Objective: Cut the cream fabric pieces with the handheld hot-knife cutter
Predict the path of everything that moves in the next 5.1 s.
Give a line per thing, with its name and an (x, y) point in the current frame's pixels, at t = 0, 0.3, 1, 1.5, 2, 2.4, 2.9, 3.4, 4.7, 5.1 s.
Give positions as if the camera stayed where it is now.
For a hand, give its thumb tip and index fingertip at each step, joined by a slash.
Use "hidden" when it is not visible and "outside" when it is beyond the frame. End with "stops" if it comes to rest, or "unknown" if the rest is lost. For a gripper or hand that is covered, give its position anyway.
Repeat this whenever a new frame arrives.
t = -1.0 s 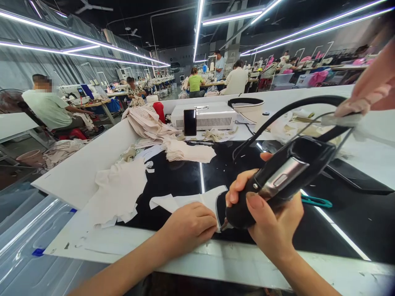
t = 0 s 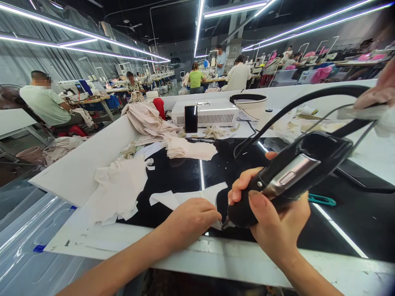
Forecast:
black hot-knife cutter: (287, 174) (287, 175) (290, 172) (287, 174) (283, 175) (289, 187) (290, 147) (279, 149) (274, 147) (273, 147)
cream fabric piece: (194, 197) (193, 198) (193, 199) (193, 199) (193, 199) (194, 202) (192, 218) stops
left hand: (216, 219)/(220, 224) (217, 227)/(222, 226) (215, 230)/(221, 230) (217, 231)/(223, 230) (215, 230)/(221, 229) (216, 237)/(220, 231) (219, 209)/(224, 204) (216, 204)/(223, 201) (217, 207)/(225, 205) (217, 206)/(226, 204)
right hand: (246, 189)/(268, 156) (247, 188)/(266, 162) (249, 183)/(271, 154) (249, 183)/(269, 155) (243, 182)/(262, 162) (248, 198)/(265, 184) (256, 147)/(275, 147) (246, 153)/(263, 152) (243, 151)/(261, 149) (242, 151)/(259, 151)

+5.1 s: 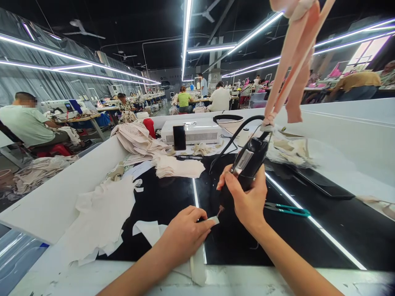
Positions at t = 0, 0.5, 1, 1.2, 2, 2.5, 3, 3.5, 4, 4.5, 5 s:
black hot-knife cutter: (247, 167) (253, 170) (261, 176) (259, 174) (246, 174) (258, 172) (258, 174) (258, 171) (243, 173) (250, 174) (251, 180)
left hand: (207, 227)/(216, 223) (208, 229)/(216, 225) (202, 236)/(208, 234) (203, 236)/(207, 236) (201, 236)/(207, 236) (203, 236)/(208, 235) (210, 230)/(215, 234) (204, 236)/(213, 236) (205, 237)/(214, 236) (205, 237)/(214, 237) (206, 237)/(212, 241)
right hand: (223, 170)/(237, 170) (226, 176)/(239, 173) (231, 179)/(249, 178) (230, 177)/(247, 175) (219, 179)/(234, 177) (227, 177)/(245, 177) (228, 177)/(245, 177) (228, 175)/(246, 175) (218, 178)/(232, 177) (224, 177)/(240, 176) (222, 185)/(237, 185)

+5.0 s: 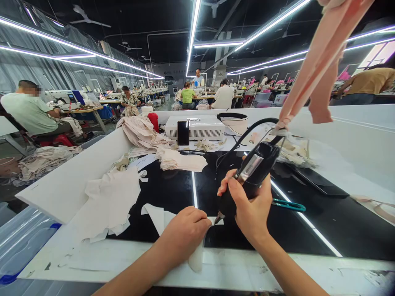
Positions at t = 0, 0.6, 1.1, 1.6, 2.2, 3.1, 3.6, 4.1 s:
black hot-knife cutter: (253, 173) (260, 172) (268, 181) (269, 183) (267, 184) (250, 170) (243, 170) (242, 169)
cream fabric piece: (183, 230) (184, 230) (185, 217) stops
left hand: (207, 225)/(211, 229) (200, 223)/(207, 224) (186, 222)/(203, 220) (189, 222)/(201, 227) (216, 259)/(212, 225) (219, 262)/(213, 227) (213, 263)/(212, 231) (213, 263)/(212, 232)
right hand: (225, 176)/(239, 177) (232, 175)/(248, 174) (234, 181)/(255, 178) (235, 183)/(255, 179) (232, 185)/(252, 183) (221, 172)/(237, 172) (216, 173)/(232, 170) (216, 173)/(232, 172)

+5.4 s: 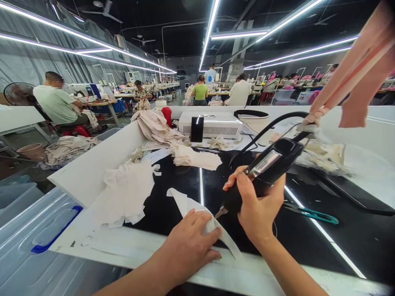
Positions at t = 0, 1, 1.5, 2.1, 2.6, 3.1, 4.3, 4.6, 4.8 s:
black hot-knife cutter: (267, 169) (302, 183) (298, 185) (302, 187) (301, 189) (285, 175) (281, 177) (285, 182) (285, 183)
cream fabric piece: (199, 212) (203, 218) (198, 219) (197, 217) (197, 220) (198, 223) (204, 233) (208, 240) (209, 247)
left hand: (220, 258)/(220, 231) (206, 232)/(202, 229) (222, 236)/(227, 243) (222, 234)/(228, 234) (218, 239)/(227, 237) (216, 238)/(228, 235) (219, 255)/(224, 237) (222, 246)/(223, 238) (219, 241)/(220, 234)
right hand: (235, 172)/(254, 173) (261, 182)/(278, 184) (258, 184)/(277, 187) (261, 188)/(280, 185) (260, 189)/(278, 184) (250, 177)/(264, 177) (244, 179)/(261, 176) (249, 184)/(268, 178) (248, 184)/(266, 179)

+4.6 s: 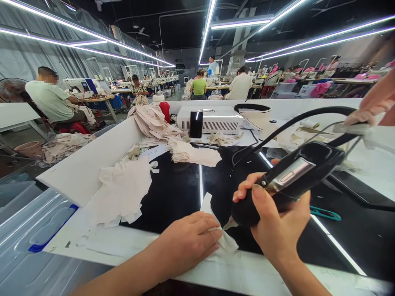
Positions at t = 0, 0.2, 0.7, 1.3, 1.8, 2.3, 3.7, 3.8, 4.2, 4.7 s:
black hot-knife cutter: (288, 180) (288, 181) (289, 181) (281, 174) (270, 168) (272, 175) (259, 166) (254, 166) (250, 164) (288, 160)
cream fabric piece: (206, 238) (207, 245) (207, 247) (207, 247) (206, 246) (205, 245) (206, 250) (206, 250) (206, 248) (201, 244)
left hand: (221, 244)/(222, 236) (218, 239)/(219, 232) (213, 237)/(218, 231) (211, 235)/(218, 232) (213, 238)/(219, 231) (206, 224)/(214, 222) (189, 221)/(211, 226) (189, 221)/(212, 226) (189, 222)/(211, 225) (199, 210)/(205, 206)
right hand: (250, 182)/(270, 176) (249, 182)/(268, 176) (249, 183)/(270, 176) (244, 174)/(264, 171) (235, 171)/(254, 169) (238, 177)/(256, 174) (227, 169)/(245, 168) (224, 169)/(242, 170) (221, 165)/(238, 165) (248, 163)/(269, 159)

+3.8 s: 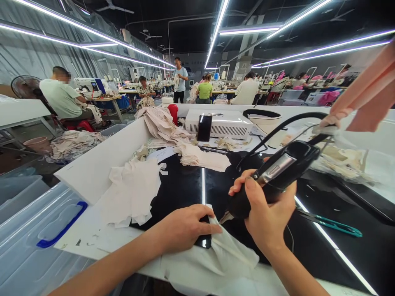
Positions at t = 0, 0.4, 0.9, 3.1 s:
black hot-knife cutter: (276, 174) (270, 172) (319, 170) (322, 175)
cream fabric piece: (216, 257) (216, 256) (211, 251) (210, 256)
left hand: (198, 226)/(222, 233) (197, 227)/(221, 232) (209, 215)/(215, 212) (222, 217)/(206, 224)
right hand: (242, 175)/(261, 177) (238, 171)/(255, 171) (268, 171)/(290, 167) (216, 235)/(210, 240)

